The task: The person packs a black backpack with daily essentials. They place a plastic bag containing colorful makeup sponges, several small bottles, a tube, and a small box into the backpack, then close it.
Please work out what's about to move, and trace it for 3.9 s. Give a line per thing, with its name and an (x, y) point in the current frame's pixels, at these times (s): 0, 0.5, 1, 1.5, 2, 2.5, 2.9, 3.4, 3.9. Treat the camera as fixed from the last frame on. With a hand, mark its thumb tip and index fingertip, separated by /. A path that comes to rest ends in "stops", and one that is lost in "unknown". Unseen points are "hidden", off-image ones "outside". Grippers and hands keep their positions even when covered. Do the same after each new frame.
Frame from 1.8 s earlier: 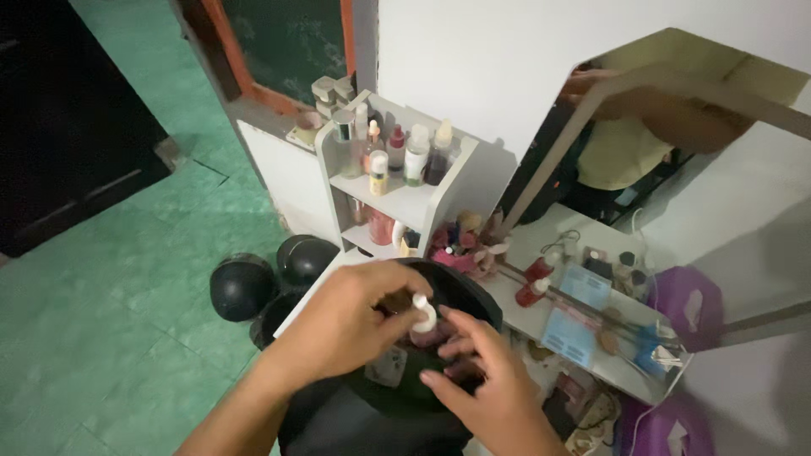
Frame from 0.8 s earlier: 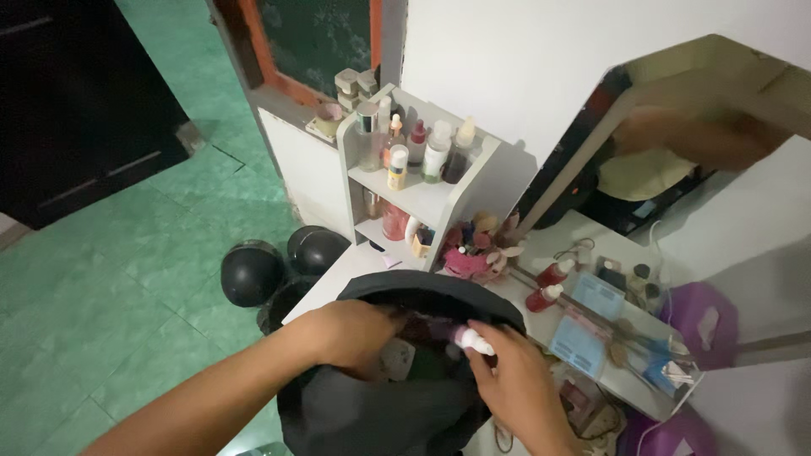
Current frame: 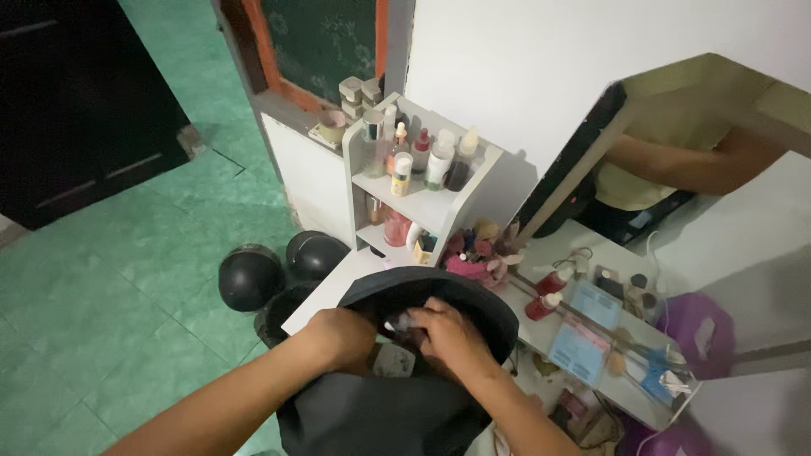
clear bottle with white label: (438, 160) (438, 160) (438, 160) (438, 167) (467, 218) (424, 329) (419, 332) (408, 335) (410, 334)
left hand: (364, 371)/(359, 342) (373, 359)/(370, 332) (383, 373)/(389, 324) (370, 359)/(369, 328) (394, 352)/(395, 291) (391, 345)/(402, 311) (394, 356)/(395, 299) (386, 395)/(372, 373) (394, 395)/(374, 369)
right hand: (426, 340)/(409, 314) (390, 328)/(395, 318) (456, 250)/(456, 229) (443, 159)/(450, 142) (499, 216)/(510, 203) (460, 349)/(459, 319) (432, 351)/(442, 322) (430, 357)/(429, 332) (442, 364)/(432, 326)

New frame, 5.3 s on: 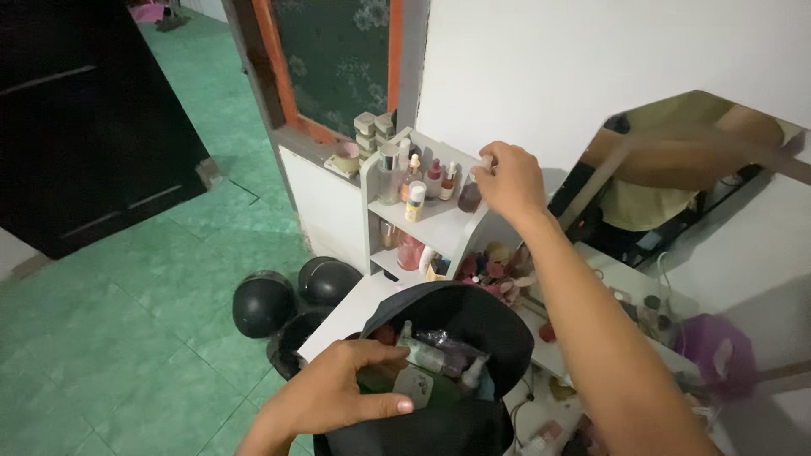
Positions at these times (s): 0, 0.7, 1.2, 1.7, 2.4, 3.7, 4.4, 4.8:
clear bottle with white label: (430, 357) (430, 357) (430, 357) (430, 357) (430, 357) (418, 353) (425, 361) (419, 371)
spray bottle with dark liquid: (474, 186) (453, 284) (447, 298) (461, 188) (466, 199) stops
left hand: (406, 407)/(407, 360) (439, 329)/(449, 300) (442, 342)/(447, 303) (428, 381)/(416, 363) (419, 447)/(388, 429) (424, 427)/(396, 402) (425, 332)/(429, 334) (415, 313)/(440, 345)
right hand: (477, 171)/(486, 156) (481, 256)/(470, 227) (470, 281)/(456, 267) (470, 179)/(475, 163) (466, 185)/(481, 173) (445, 373)/(445, 350) (429, 365)/(443, 337) (429, 341)/(420, 320)

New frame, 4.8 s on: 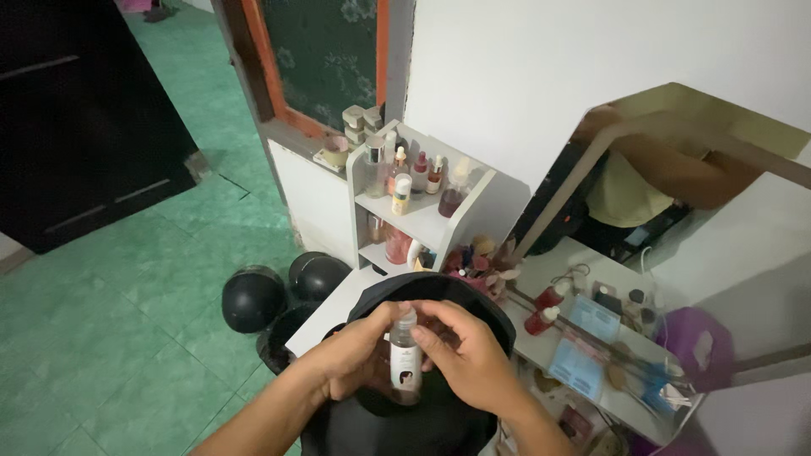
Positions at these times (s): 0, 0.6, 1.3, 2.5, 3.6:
clear bottle with white label: (404, 360) (409, 361) (407, 349) (423, 350) (413, 347)
left hand: (403, 304)/(428, 336) (404, 302)/(430, 337) (399, 290)/(448, 337) (418, 330)/(418, 342) (387, 372)/(398, 327)
right hand: (416, 331)/(408, 312) (423, 328)/(413, 301) (403, 387)/(412, 295) (452, 321)/(454, 314) (428, 368)/(433, 333)

